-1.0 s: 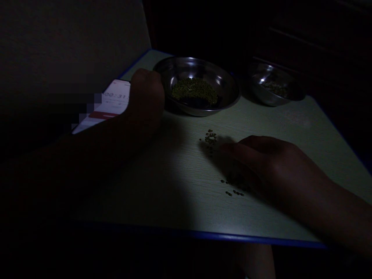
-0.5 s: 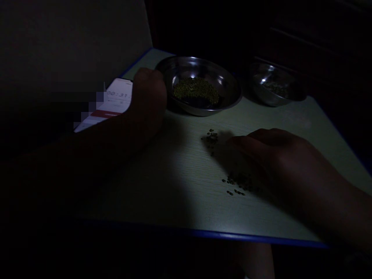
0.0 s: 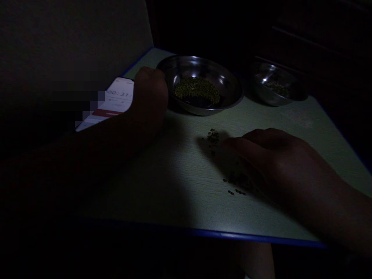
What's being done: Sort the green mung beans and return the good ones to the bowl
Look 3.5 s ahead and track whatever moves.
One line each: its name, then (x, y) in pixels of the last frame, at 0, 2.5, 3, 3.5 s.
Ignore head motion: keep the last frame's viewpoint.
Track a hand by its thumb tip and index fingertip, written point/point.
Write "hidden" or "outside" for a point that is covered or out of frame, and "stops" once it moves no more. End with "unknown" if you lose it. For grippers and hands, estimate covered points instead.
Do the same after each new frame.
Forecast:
right hand: (240, 159)/(224, 150) (246, 149)/(234, 142) (236, 139)/(227, 141) (240, 144)/(233, 143)

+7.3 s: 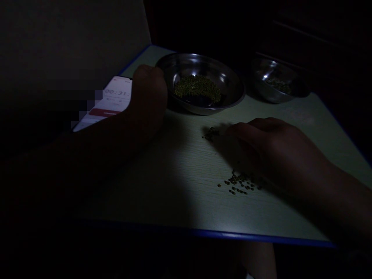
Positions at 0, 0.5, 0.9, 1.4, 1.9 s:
right hand: (242, 143)/(230, 139) (241, 152)/(229, 146) (237, 146)/(224, 140) (234, 143)/(224, 140) (241, 151)/(227, 147)

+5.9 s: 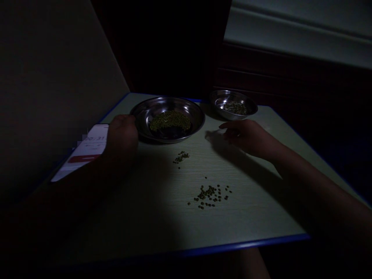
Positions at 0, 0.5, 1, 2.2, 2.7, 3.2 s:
small cluster of green mung beans: (181, 157) (181, 157) (181, 157) (182, 175) stops
right hand: (227, 136)/(218, 130) (243, 132)/(236, 130) (218, 144)/(208, 139) (201, 173)/(182, 168) (213, 172)/(191, 167) (212, 173)/(190, 169)

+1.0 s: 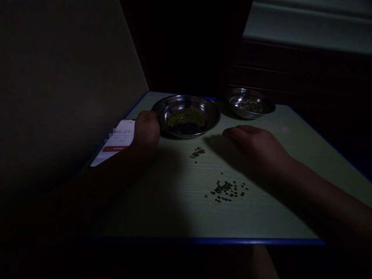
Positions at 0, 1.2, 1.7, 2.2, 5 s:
small cluster of green mung beans: (198, 153) (199, 168) stops
right hand: (234, 141)/(224, 136) (217, 168)/(198, 162) (230, 167)/(209, 161) (229, 169)/(207, 164) (225, 170)/(210, 165)

